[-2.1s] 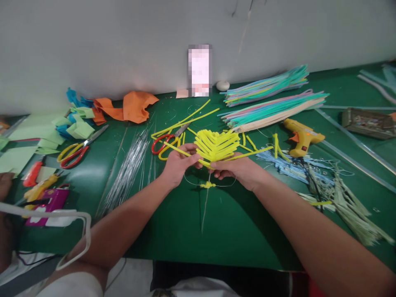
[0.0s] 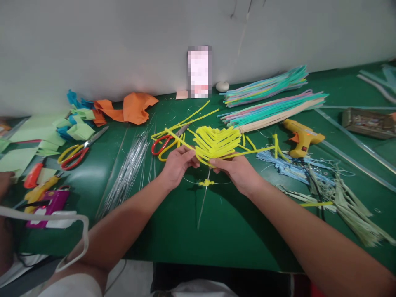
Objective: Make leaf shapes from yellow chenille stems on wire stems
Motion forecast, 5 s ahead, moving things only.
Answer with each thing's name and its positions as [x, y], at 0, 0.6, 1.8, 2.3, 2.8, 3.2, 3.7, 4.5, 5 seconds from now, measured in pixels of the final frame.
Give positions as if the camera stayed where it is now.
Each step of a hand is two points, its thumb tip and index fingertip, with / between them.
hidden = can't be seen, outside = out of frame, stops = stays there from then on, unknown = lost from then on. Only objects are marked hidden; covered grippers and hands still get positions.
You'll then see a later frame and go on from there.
yellow chenille leaf on wire stem: [215, 145] [217, 145] [217, 145] [216, 144] [217, 141] [218, 141] [214, 143] [207, 138] [214, 141]
left hand: [196, 150]/[195, 153] [204, 154]/[202, 157] [200, 148]/[198, 154] [199, 146]/[199, 153] [187, 138]/[194, 143] [211, 163]/[209, 155] [209, 160]/[209, 155] [203, 154]/[198, 146] [209, 158]/[207, 153]
right hand: [208, 161]/[208, 157] [208, 161]/[207, 156] [209, 160]/[207, 154] [208, 161]/[206, 154] [210, 159]/[207, 154] [213, 158]/[207, 148] [209, 161]/[205, 158] [208, 158]/[208, 161] [209, 159]/[208, 153]

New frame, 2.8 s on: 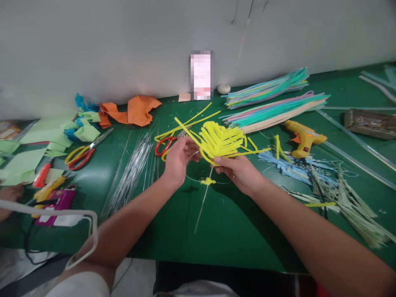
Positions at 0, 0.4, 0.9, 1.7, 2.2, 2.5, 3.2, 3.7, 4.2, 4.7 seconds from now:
yellow chenille leaf on wire stem: [219, 142] [219, 142] [216, 144] [209, 139] [216, 142] stops
left hand: [190, 139]/[196, 144] [213, 163]/[211, 155] [211, 160]/[211, 156] [205, 154]/[200, 147] [211, 159]/[209, 154] [210, 157]/[210, 156] [210, 156]/[210, 157] [211, 160]/[209, 158] [211, 160]/[209, 156] [213, 163]/[209, 162]

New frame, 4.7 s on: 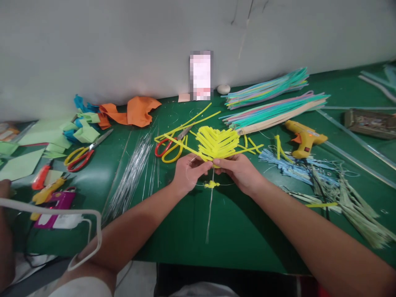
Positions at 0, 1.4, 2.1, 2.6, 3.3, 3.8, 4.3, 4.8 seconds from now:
yellow chenille leaf on wire stem: [216, 145] [217, 146] [217, 146] [218, 145] [216, 146] [217, 145] [223, 141] [227, 140]
left hand: [214, 163]/[209, 163] [196, 154]/[198, 150] [201, 155]/[197, 153] [202, 149]/[198, 150] [197, 147]/[196, 146] [200, 146]/[204, 150] [190, 138]/[188, 141] [207, 151]/[204, 146]

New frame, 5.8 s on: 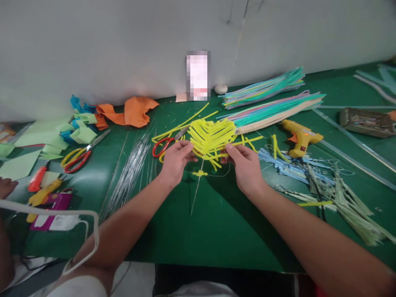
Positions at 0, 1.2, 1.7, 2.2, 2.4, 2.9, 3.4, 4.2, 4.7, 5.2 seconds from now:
left hand: [194, 144]/[192, 145] [194, 149]/[190, 149] [197, 150]/[191, 151] [198, 151]/[193, 150] [198, 150]/[194, 149] [199, 152]/[197, 151] [202, 155]/[200, 149] [200, 155]/[199, 148] [197, 152]/[197, 148] [192, 150]/[192, 146]
right hand: [226, 144]/[224, 152] [225, 145]/[227, 143] [224, 146]/[224, 146] [225, 145]/[226, 149] [225, 145]/[225, 149] [213, 153]/[210, 154] [213, 154]/[210, 154] [212, 158]/[212, 160] [214, 153]/[212, 155] [217, 147]/[215, 155]

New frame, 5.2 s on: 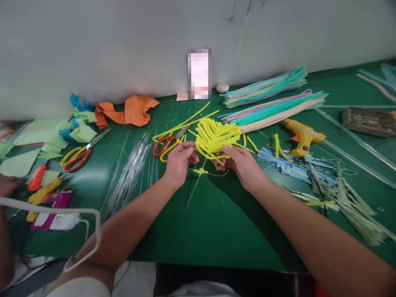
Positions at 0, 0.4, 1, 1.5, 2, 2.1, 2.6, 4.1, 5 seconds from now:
right hand: [220, 146]/[217, 154] [216, 156]/[218, 148] [221, 151]/[225, 146] [225, 147]/[230, 142] [229, 145]/[231, 142] [227, 146]/[230, 143] [224, 149]/[228, 143] [222, 154]/[229, 143] [222, 153]/[228, 141]

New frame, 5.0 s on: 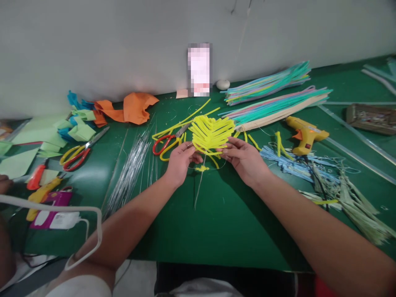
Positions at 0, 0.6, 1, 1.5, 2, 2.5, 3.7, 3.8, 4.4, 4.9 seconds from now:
yellow chenille leaf on wire stem: [211, 136] [211, 136] [211, 136] [212, 135] [210, 135] [210, 135] [211, 140] [208, 146] [202, 152] [201, 171]
left hand: [197, 148]/[199, 147] [198, 149]/[200, 146] [198, 149]/[201, 147] [200, 150]/[201, 149] [203, 151]/[203, 149] [202, 152]/[202, 150] [198, 148]/[204, 149] [200, 151]/[205, 148] [183, 139]/[178, 129] [212, 164]/[218, 157]
right hand: [223, 151]/[228, 139] [222, 150]/[226, 140] [221, 150]/[227, 138] [224, 150]/[232, 139] [224, 149]/[219, 149] [225, 149]/[224, 145] [228, 142]/[229, 146] [225, 144]/[226, 150] [219, 151]/[220, 154] [212, 163]/[214, 166]

